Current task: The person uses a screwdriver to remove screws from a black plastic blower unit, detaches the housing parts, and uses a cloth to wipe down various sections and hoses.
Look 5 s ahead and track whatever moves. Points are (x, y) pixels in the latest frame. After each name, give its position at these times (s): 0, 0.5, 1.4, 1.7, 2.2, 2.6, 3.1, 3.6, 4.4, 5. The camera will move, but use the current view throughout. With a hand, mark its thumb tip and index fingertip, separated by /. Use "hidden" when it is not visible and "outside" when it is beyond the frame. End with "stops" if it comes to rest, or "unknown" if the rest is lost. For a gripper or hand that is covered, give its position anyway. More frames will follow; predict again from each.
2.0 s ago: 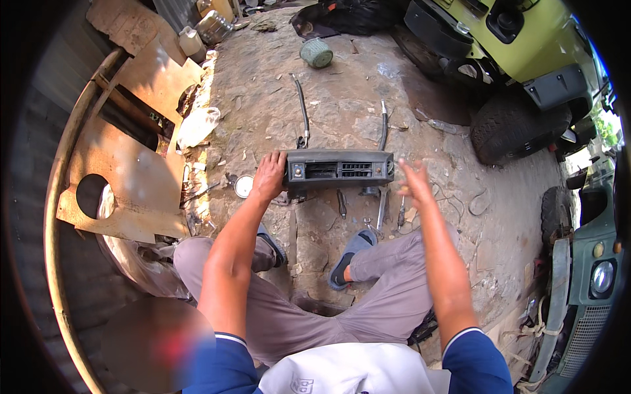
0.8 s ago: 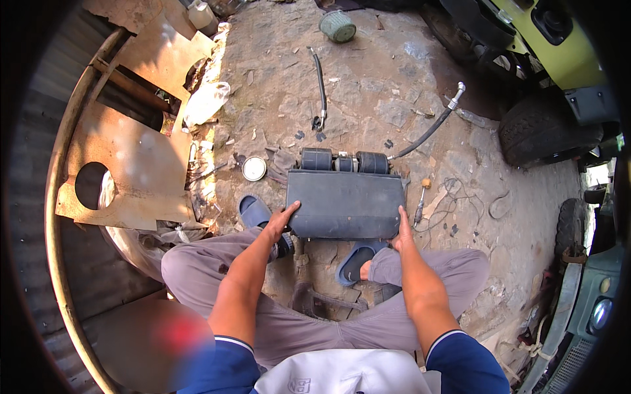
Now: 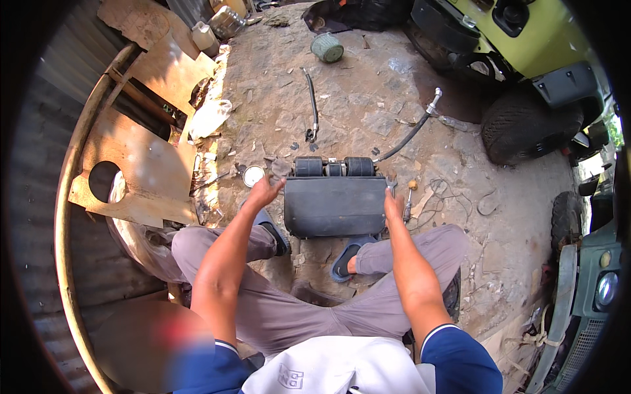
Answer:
thin black hose with metal fittings: (314, 102) (314, 102) (314, 102) (314, 102) (314, 102) (315, 96) (326, 96) (331, 91) (453, 144) (408, 174)
left hand: (292, 179)/(276, 174) (318, 203)/(320, 198) (249, 146)/(246, 140) (323, 198)/(321, 174) (291, 200)/(302, 175) (282, 194)/(293, 177) (298, 192)/(307, 169) (316, 125)/(303, 94) (447, 204)/(441, 201) (435, 210)/(432, 212)
right hand: (390, 189)/(400, 195) (329, 201)/(316, 196) (394, 184)/(398, 184) (366, 147)/(374, 149) (332, 135)/(336, 135) (324, 120)/(328, 121) (328, 105)/(333, 111) (389, 118)/(391, 107) (457, 88)/(455, 95) (386, 168)/(390, 171)

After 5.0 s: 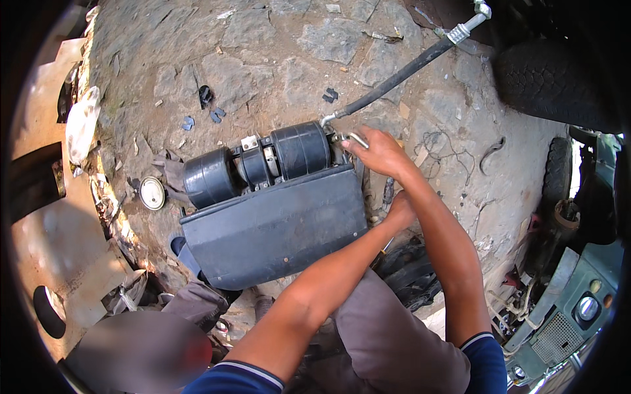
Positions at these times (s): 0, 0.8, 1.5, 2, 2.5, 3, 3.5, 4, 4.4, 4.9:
thin black hose with metal fittings: (394, 169) (426, 169) (429, 183) (428, 184) (428, 186) (431, 187) stops
left hand: (430, 201)/(423, 196) (423, 164)/(421, 165) (410, 174)/(408, 174) stops
right hand: (349, 141)/(356, 139) (347, 140)/(345, 132) (342, 142)/(349, 135) (336, 140)/(348, 133) (335, 140)/(350, 137) (338, 142)/(348, 133) (338, 142)/(347, 132) (338, 139)/(347, 131) (336, 136)/(346, 134) (336, 136)/(349, 139)

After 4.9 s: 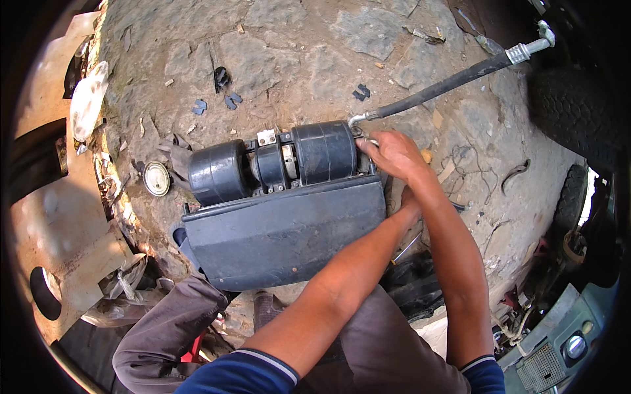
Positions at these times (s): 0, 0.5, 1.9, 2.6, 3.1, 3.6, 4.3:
thin black hose with metal fittings: (456, 205) (453, 202) hidden (423, 177) stops
left hand: (431, 186)/(427, 186) (432, 186)/(428, 185) (431, 184)/(427, 184) (250, 281)/(240, 256) (181, 384)/(152, 345) (125, 337)/(115, 305) (137, 309)/(125, 279)
right hand: (360, 139)/(373, 142) (361, 146)/(371, 137) (359, 140)/(373, 143) (426, 225)/(426, 225) (395, 270)/(397, 268) (391, 286)/(396, 279) unknown

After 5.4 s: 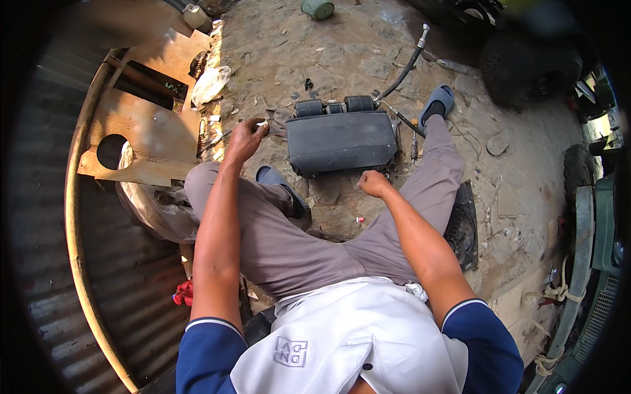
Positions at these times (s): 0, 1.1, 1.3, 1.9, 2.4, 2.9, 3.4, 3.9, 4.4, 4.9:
black plastic blower unit: (341, 136) (341, 136) (341, 136) (341, 136) (341, 136) (341, 136) (341, 136) (337, 150) (344, 152) (343, 150)
grey cloth rag: (279, 122) (279, 122) (279, 122) (280, 127) (295, 77) (328, 129) (335, 146) (379, 125) (297, 137) (308, 125)
left hand: (265, 126)/(261, 122) (262, 98)/(258, 94) (279, 116)/(275, 109) (287, 145)/(284, 139) (262, 103)/(257, 99) (296, 125)/(311, 124) (312, 136)/(338, 142) (293, 154)/(287, 164) (296, 163)/(292, 168) (299, 156)/(295, 162)
right hand: (357, 180)/(363, 182) (327, 135)/(332, 134) (299, 118)/(306, 119) (275, 107)/(283, 106) (297, 72)/(300, 70) (302, 143)/(302, 129) (325, 151)/(334, 139) (375, 129)/(383, 122) (292, 148)/(287, 142) (303, 137)/(301, 132)

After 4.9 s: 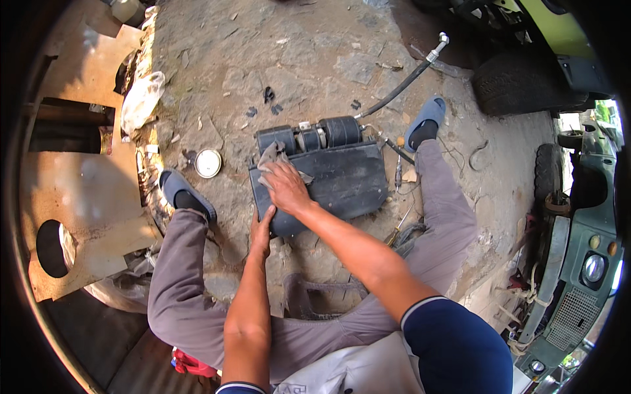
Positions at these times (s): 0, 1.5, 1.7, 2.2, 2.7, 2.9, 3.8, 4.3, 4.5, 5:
grey cloth rag: (278, 163) (374, 141) (386, 145) (288, 178) (295, 185) (277, 195) (372, 172) (385, 145) (313, 165) (373, 152)
left hand: (270, 205)/(263, 203) (272, 208)/(263, 206) (275, 205)/(265, 202) (254, 205)/(261, 202) (251, 205)/(268, 198) (245, 208)/(263, 205) (256, 198)/(265, 201) stops
right hand: (273, 183)/(269, 176) (367, 147)/(368, 143) (373, 145)/(375, 143) (264, 189)/(258, 181) (279, 206)/(275, 193) (288, 207)/(277, 197) (339, 182)/(346, 168) (368, 147)/(368, 145) (283, 170)/(286, 166) (346, 157)/(350, 153)

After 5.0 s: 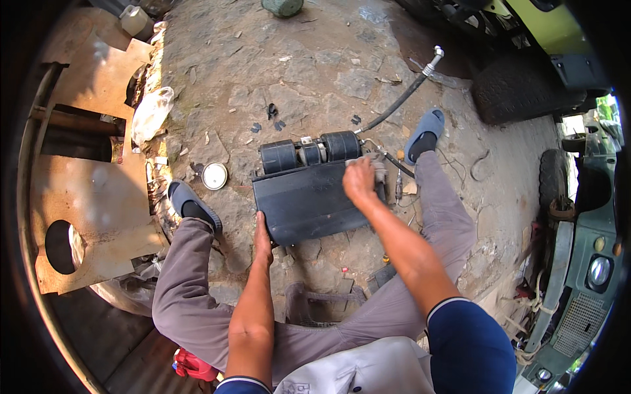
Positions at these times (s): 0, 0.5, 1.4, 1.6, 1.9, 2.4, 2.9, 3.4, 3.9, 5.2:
black plastic blower unit: (315, 193) (319, 193) (325, 186) (316, 189) (312, 193) (324, 188) (315, 189) (317, 186) (314, 187) (312, 180)
grey cloth rag: (369, 165) (330, 162) (277, 195) (298, 213) (265, 182) (285, 176) (280, 169) (283, 180) (283, 178) (262, 205)
left hand: (257, 213)/(263, 216) (262, 213)/(268, 216) (253, 226)/(279, 219) (258, 225)/(279, 219) (299, 217)/(281, 226) (310, 217)/(288, 218) (304, 217)/(281, 226) (315, 218)/(289, 224) (310, 217)/(287, 225) (312, 220)/(294, 215)
right hand: (347, 171)/(350, 167) (325, 180)/(322, 173) (281, 240)/(272, 232) (303, 242)/(300, 236) (259, 207)/(259, 195) (273, 211)/(279, 205) (262, 197)/(265, 189) (270, 211)/(277, 206) (267, 209)/(274, 204) (278, 233)/(283, 231)

